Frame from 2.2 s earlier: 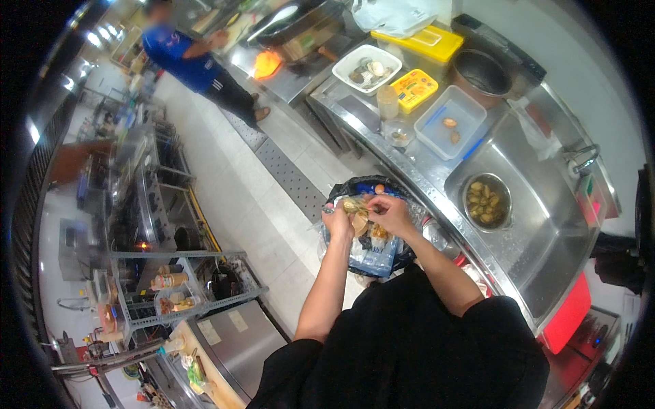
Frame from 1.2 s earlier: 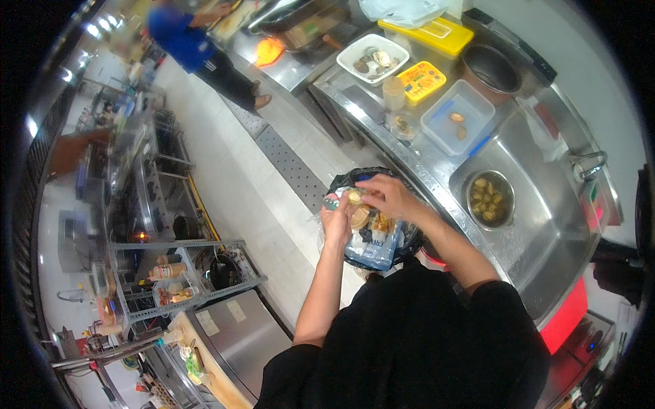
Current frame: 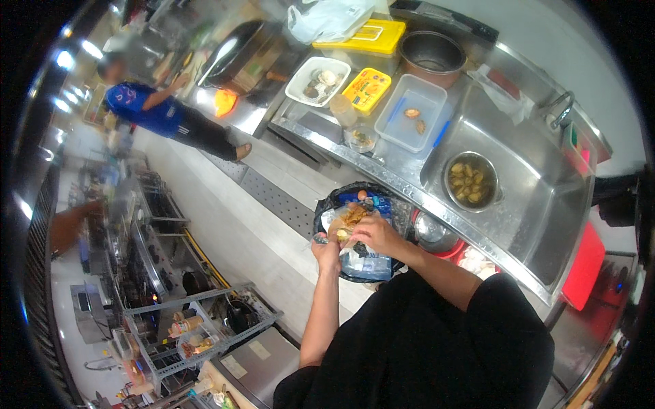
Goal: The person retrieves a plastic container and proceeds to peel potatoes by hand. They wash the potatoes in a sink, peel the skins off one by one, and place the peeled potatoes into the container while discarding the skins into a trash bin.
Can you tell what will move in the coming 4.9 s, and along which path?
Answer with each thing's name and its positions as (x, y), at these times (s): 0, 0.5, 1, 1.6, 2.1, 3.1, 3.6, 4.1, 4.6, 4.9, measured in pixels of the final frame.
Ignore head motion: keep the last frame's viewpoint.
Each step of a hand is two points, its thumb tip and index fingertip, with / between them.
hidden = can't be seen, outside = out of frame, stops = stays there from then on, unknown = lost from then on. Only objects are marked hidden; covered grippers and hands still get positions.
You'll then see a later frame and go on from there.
small yellow-brown potato: (343, 234) (374, 226) (413, 136) (405, 119) stops
small grey-green shell: (320, 240) (338, 237) (366, 248) (359, 231) hidden hidden hidden hidden hidden hidden
left hand: (333, 231)/(325, 233) (349, 229)/(349, 233) (361, 231)/(370, 239) (360, 240)/(344, 232) (387, 276)/(379, 269) (338, 216)/(349, 210) (321, 227)/(332, 223) (321, 225)/(332, 223) (317, 221)/(331, 225) (342, 223)/(354, 223)
right hand: (356, 238)/(357, 233) (371, 228)/(372, 216) (410, 143)/(415, 133) (451, 137)/(455, 125) (463, 205)/(467, 201) (350, 217)/(348, 221) (330, 229)/(332, 233) (329, 224)/(325, 229) (346, 222)/(343, 217) (350, 219)/(346, 210)

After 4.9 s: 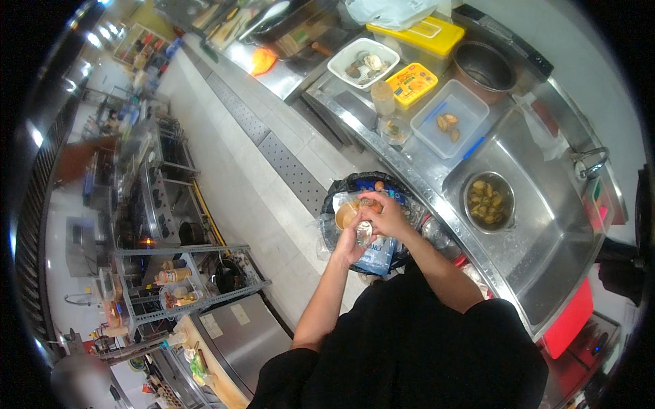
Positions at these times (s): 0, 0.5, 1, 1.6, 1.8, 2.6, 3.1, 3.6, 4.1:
small yellow-brown potato: (369, 206) (359, 209) (357, 207) (339, 222) (348, 223) (372, 218) (396, 219) (488, 218) hidden
left hand: (355, 210)/(367, 212) (359, 209)/(360, 206) (350, 208)/(355, 209) (332, 218)/(338, 223) (343, 220)/(347, 223) (361, 208)/(372, 213) (342, 220)/(345, 227) (337, 285)/(332, 286) (363, 267)/(363, 266)
right hand: (365, 208)/(363, 198) (366, 205)/(366, 199) (370, 200)/(370, 198) (380, 181)/(382, 180) (392, 141)/(395, 134) (378, 213)/(378, 209) (398, 218)/(398, 216) (487, 215)/(488, 215) (475, 220)/(477, 222)

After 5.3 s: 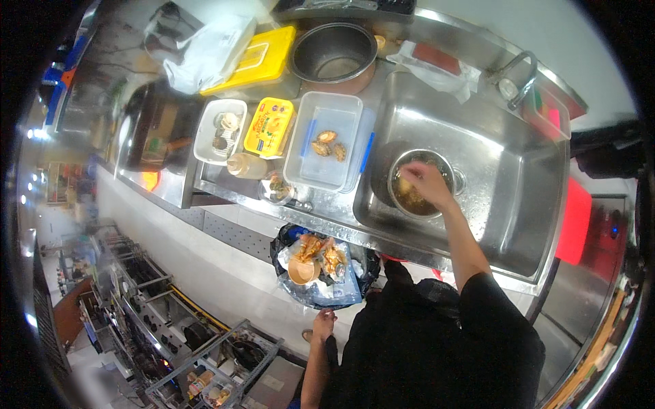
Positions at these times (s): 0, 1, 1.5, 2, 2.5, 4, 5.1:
small yellow-brown potato: (405, 184) (322, 167) stops
small yellow-brown potato: hidden hidden (387, 213) (279, 287) hidden hidden (295, 282)
left hand: (331, 311)/(331, 310) (342, 305)/(340, 303) (350, 284)/(347, 274) (266, 286)/(271, 274) (257, 293)/(261, 285) (289, 280)/(287, 279) (290, 282)/(307, 277)
right hand: (405, 173)/(406, 172) (424, 202)/(429, 190) (392, 225)/(393, 212) (281, 287)/(274, 284) (273, 284)/(273, 284) (282, 276)/(277, 285) (288, 291)/(295, 280)

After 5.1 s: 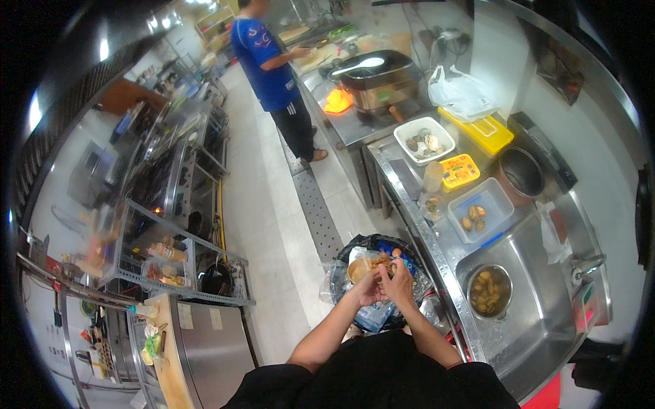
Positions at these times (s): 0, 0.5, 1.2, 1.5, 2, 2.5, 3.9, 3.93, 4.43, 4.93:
small yellow-brown potato: (388, 268) (396, 277) (390, 278) (392, 276) (391, 269) (376, 256) (394, 260) (393, 261) (394, 267) (489, 202)
left hand: (382, 265)/(392, 273) (379, 276)/(388, 277) (383, 271)/(392, 275) (388, 266)/(397, 274) (389, 263)/(391, 261) (370, 247)/(371, 245) (387, 252)/(392, 251) (386, 253)/(391, 252) (389, 259)/(390, 257) (377, 292)/(371, 286)
right hand: (383, 267)/(393, 265) (386, 282)/(394, 274) (391, 281)/(392, 270) (394, 283)/(396, 273) (400, 271)/(403, 267) (401, 270)/(403, 265) (406, 265)/(411, 262) (406, 266)/(411, 263) (398, 268)/(395, 260) (490, 287)/(494, 284)

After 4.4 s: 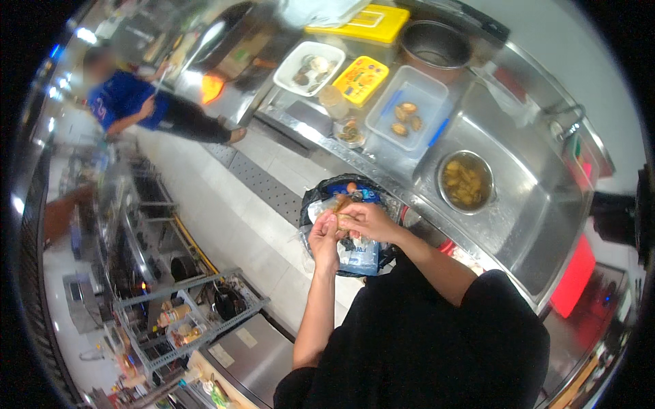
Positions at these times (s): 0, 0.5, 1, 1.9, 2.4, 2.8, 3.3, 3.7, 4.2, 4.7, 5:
small yellow-brown potato: (343, 220) (414, 94) stops
small yellow-brown potato: hidden hidden hidden (323, 221) (322, 225) (321, 229) (319, 233) (320, 237) (326, 234) (334, 228) (332, 227)
left hand: (330, 217)/(332, 212) (346, 247)/(338, 242) (364, 275)/(356, 268) (303, 221)/(318, 208) (301, 225)/(308, 216) (295, 222)/(304, 210) (299, 223)/(306, 211) (298, 226)/(308, 214) (305, 224)/(315, 216) (321, 222)/(333, 217) (318, 222)/(327, 223)
right hand: (342, 224)/(338, 214) (464, 176)/(468, 170) (458, 186)/(463, 172) (323, 230)/(320, 225) (301, 230)/(304, 232) (300, 230)/(303, 233) (301, 237)/(307, 234) (298, 244)/(309, 238) (300, 243)/(314, 236) (310, 232)/(327, 229) (314, 228)/(326, 222)

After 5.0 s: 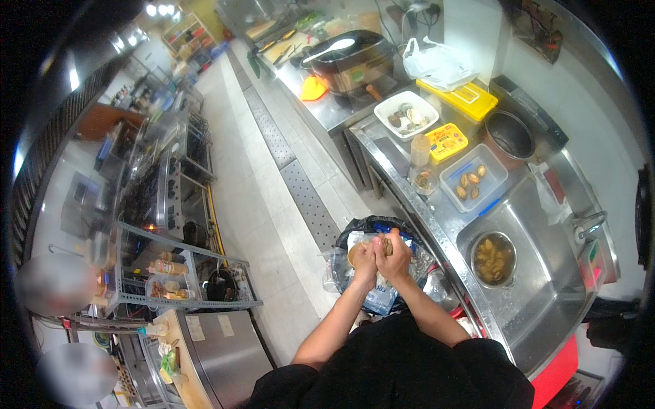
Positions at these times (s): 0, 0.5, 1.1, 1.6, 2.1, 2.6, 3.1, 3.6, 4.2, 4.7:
small yellow-brown potato: (387, 247) (384, 256) (398, 252) (387, 258) (395, 253) (389, 253) (384, 257) (371, 253) (354, 258) (384, 249)
left hand: (374, 239)/(380, 244) (371, 240)/(368, 244) (374, 242)/(369, 242) (377, 258)/(381, 253) (365, 249)/(364, 246) (380, 254)/(385, 251) (380, 255)/(382, 257) (365, 247)/(372, 246) (347, 251)/(355, 254) (377, 243)/(378, 246)
right hand: (376, 240)/(386, 240) (376, 264)/(378, 251) (389, 260)/(390, 251) (380, 265)/(387, 263) (390, 257)/(397, 257) (387, 256)/(388, 245) (385, 262)/(387, 255) (380, 261)/(384, 258) (423, 228)/(429, 226) (394, 248)/(393, 234)

